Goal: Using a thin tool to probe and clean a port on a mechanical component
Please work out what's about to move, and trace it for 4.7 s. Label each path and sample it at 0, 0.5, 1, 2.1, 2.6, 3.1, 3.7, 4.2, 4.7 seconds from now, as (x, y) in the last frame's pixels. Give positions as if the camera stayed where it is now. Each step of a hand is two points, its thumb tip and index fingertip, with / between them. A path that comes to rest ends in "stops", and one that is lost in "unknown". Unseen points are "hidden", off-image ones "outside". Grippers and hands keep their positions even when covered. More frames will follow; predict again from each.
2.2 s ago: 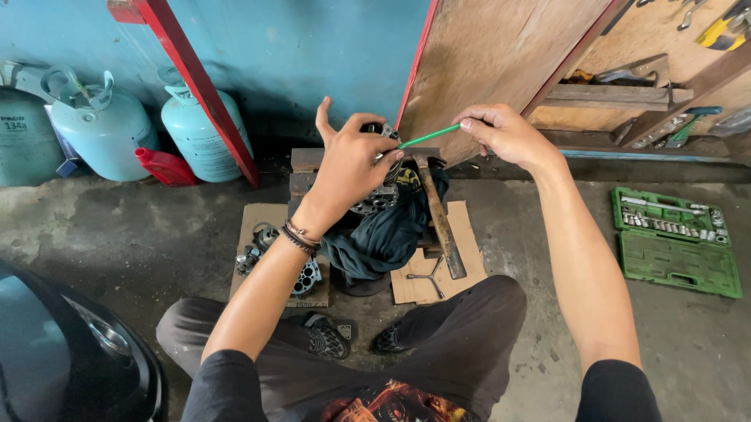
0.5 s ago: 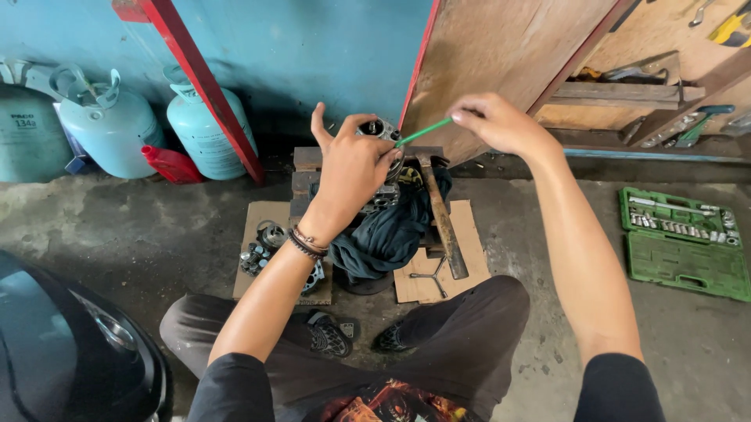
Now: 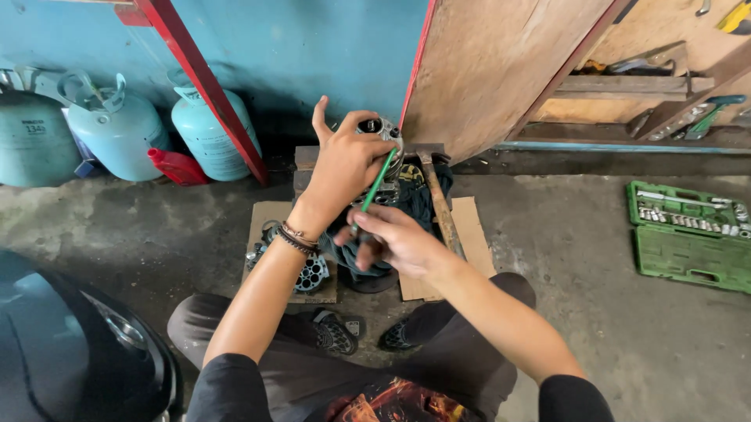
green-handled wrench: (377, 188) (411, 183) (436, 140) (368, 186) (437, 151) (436, 138) (390, 194) (384, 192) (436, 150)
left hand: (396, 149)/(394, 150) (392, 143)/(401, 136) (399, 150)/(397, 141) stops
right hand: (360, 214)/(354, 219) (420, 214)/(403, 211) (470, 139)/(460, 139) (344, 218)/(339, 213) (474, 159)/(463, 157) (469, 134)/(457, 134) (384, 226)/(380, 229) (376, 222)/(365, 219) (469, 156)/(458, 153)

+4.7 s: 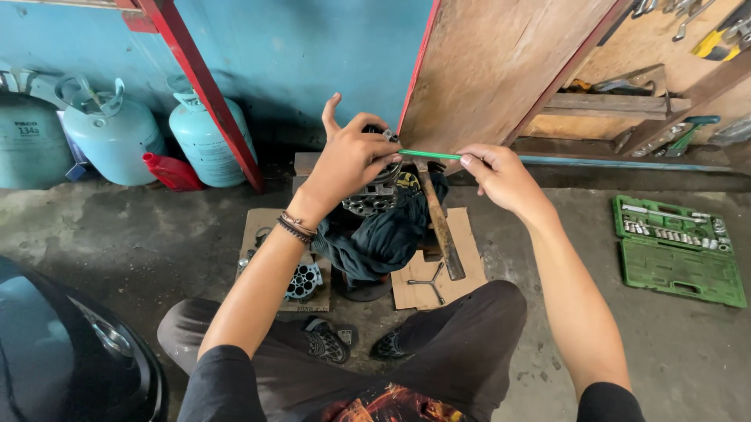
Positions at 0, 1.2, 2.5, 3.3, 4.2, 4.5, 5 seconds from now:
green-handled wrench: (435, 155) (377, 191) (427, 176) (370, 191) (426, 164) (382, 195) (413, 184)
left hand: (402, 154)/(399, 149) (397, 155)/(399, 152) (397, 160)/(396, 156) (393, 160)/(395, 155) (395, 162)/(393, 158) (390, 164)/(394, 158) (394, 154)/(394, 149)
right hand: (466, 161)/(456, 158) (363, 207)/(355, 212) (445, 189)/(442, 205) (356, 203)/(345, 212) (452, 173)/(448, 184) (376, 207)/(370, 214) (414, 204)/(402, 205)

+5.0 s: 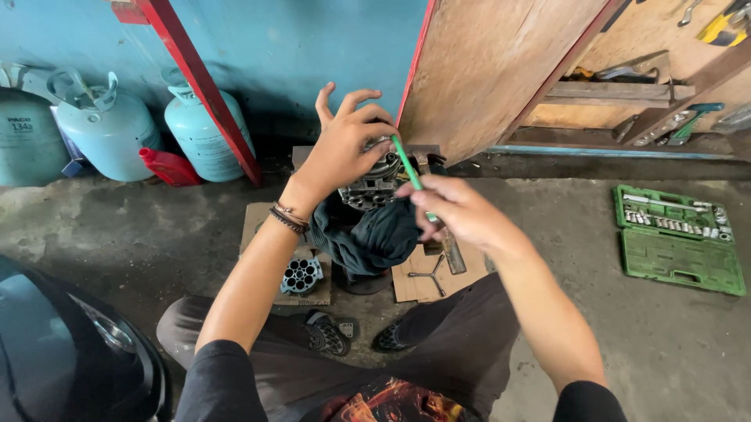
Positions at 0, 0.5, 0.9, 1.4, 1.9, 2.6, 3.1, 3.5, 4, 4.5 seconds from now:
green-handled wrench: (413, 176) (429, 142) (432, 138) (404, 190) (365, 182) (429, 144) (428, 152) (392, 191) (366, 181) (428, 153)
right hand: (415, 196)/(403, 197) (453, 145)/(440, 145) (452, 139)/(442, 139) (399, 203)/(390, 218) (356, 181)/(347, 192) (455, 145)/(447, 148) (452, 154)/(451, 170) (389, 201)/(379, 212) (360, 180)/(349, 194) (453, 163)/(449, 168)

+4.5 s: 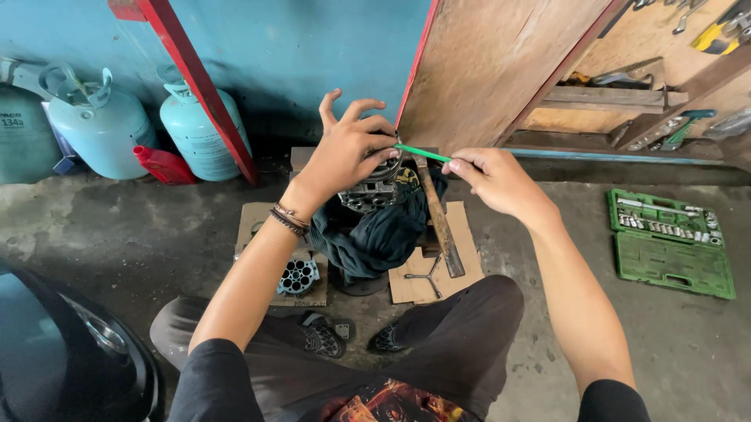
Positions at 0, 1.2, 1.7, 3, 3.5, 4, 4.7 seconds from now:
green-handled wrench: (431, 155) (387, 194) (388, 190) (426, 175) (377, 192) (366, 185) (376, 190)
right hand: (456, 165)/(451, 170) (382, 204)/(372, 220) (383, 200)/(364, 213) (446, 188)/(441, 211) (369, 203)/(358, 210) (357, 188)/(344, 201) (366, 211)/(357, 220)

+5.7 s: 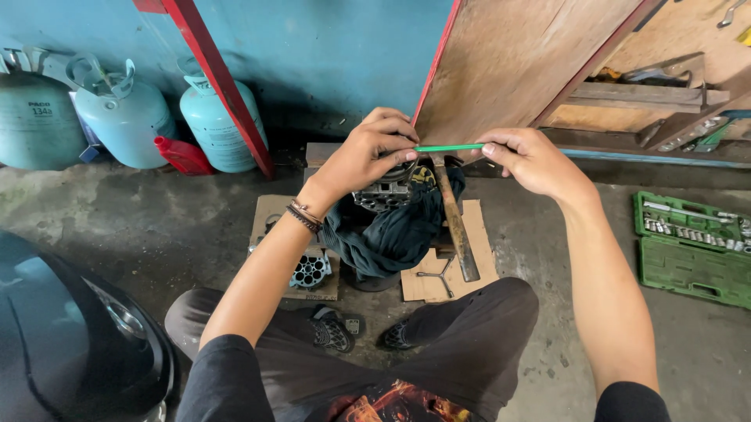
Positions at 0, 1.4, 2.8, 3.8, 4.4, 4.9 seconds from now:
green-handled wrench: (452, 148) (402, 198) (448, 150) (435, 193) (377, 184) (442, 172)
right hand: (486, 148)/(473, 144) (397, 219)/(387, 224) (482, 150)/(470, 152) (443, 207)/(437, 233) (365, 188)/(355, 197) (462, 191)/(448, 196)

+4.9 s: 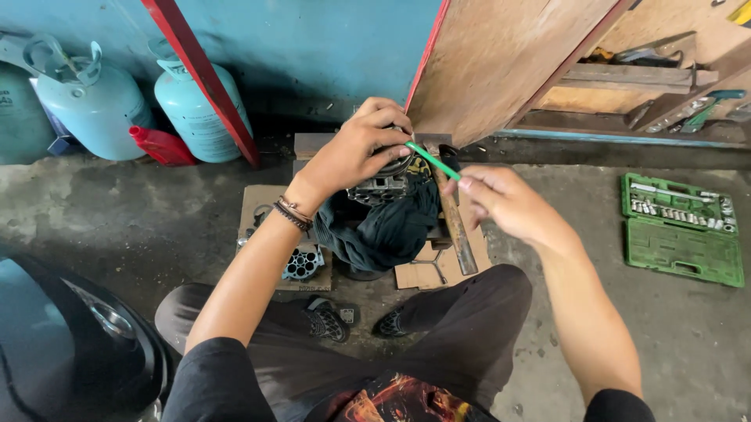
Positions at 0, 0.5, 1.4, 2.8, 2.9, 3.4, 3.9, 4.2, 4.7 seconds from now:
green-handled wrench: (440, 165) (447, 144) (382, 176) (447, 139) (445, 136) (439, 167) (381, 171) (376, 178) (423, 183)
right hand: (462, 185)/(446, 190) (474, 146)/(465, 156) (372, 187)/(356, 181) (469, 143)/(457, 139) (468, 140)/(459, 138) (454, 180)/(450, 200) (371, 173)/(356, 179) (365, 178)/(351, 183) (426, 203)/(407, 207)

